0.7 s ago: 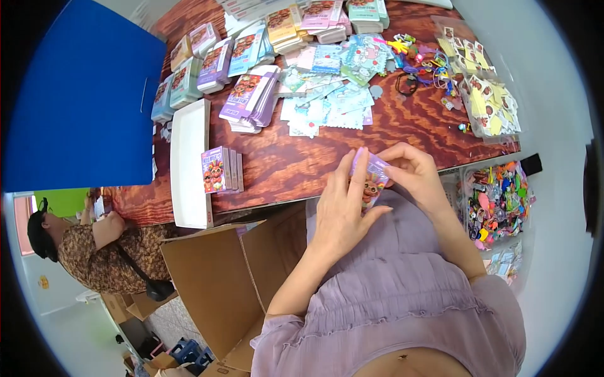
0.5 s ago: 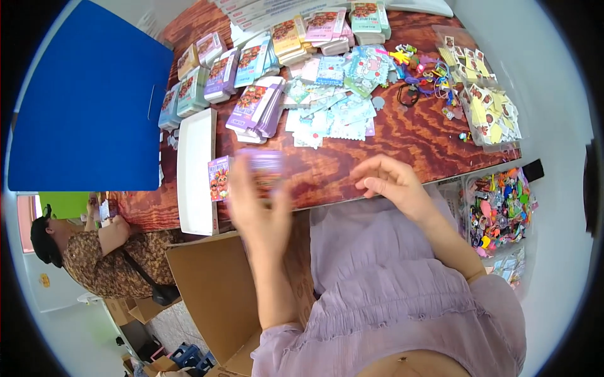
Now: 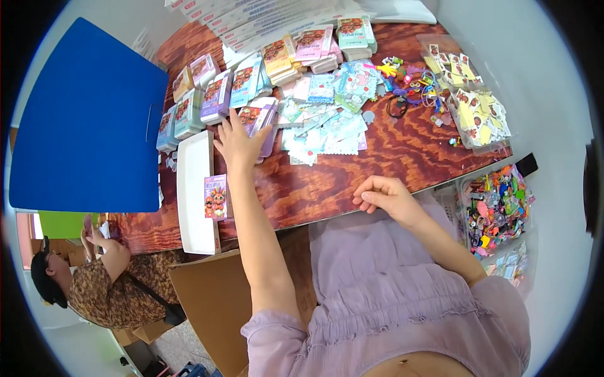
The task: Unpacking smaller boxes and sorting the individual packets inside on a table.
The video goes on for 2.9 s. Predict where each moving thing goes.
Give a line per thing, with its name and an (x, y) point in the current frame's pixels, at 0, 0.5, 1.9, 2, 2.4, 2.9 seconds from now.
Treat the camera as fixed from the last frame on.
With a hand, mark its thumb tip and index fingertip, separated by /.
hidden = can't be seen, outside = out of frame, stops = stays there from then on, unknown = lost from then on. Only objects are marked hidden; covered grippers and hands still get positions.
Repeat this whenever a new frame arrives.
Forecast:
purple cartoon carton with white flap: (252, 119) (299, 131) (363, 209) (364, 210) (376, 197) (377, 199)
left hand: (266, 128)/(230, 111) (306, 159)/(272, 124) (343, 211)/(361, 198) (336, 214)/(360, 193) (353, 207)/(340, 174) (349, 209)/(347, 181)
right hand: (363, 195)/(356, 196) (358, 181)/(351, 177) (368, 195)/(363, 189) (373, 187)/(368, 177) (379, 185)/(381, 180) (381, 186)/(378, 163)

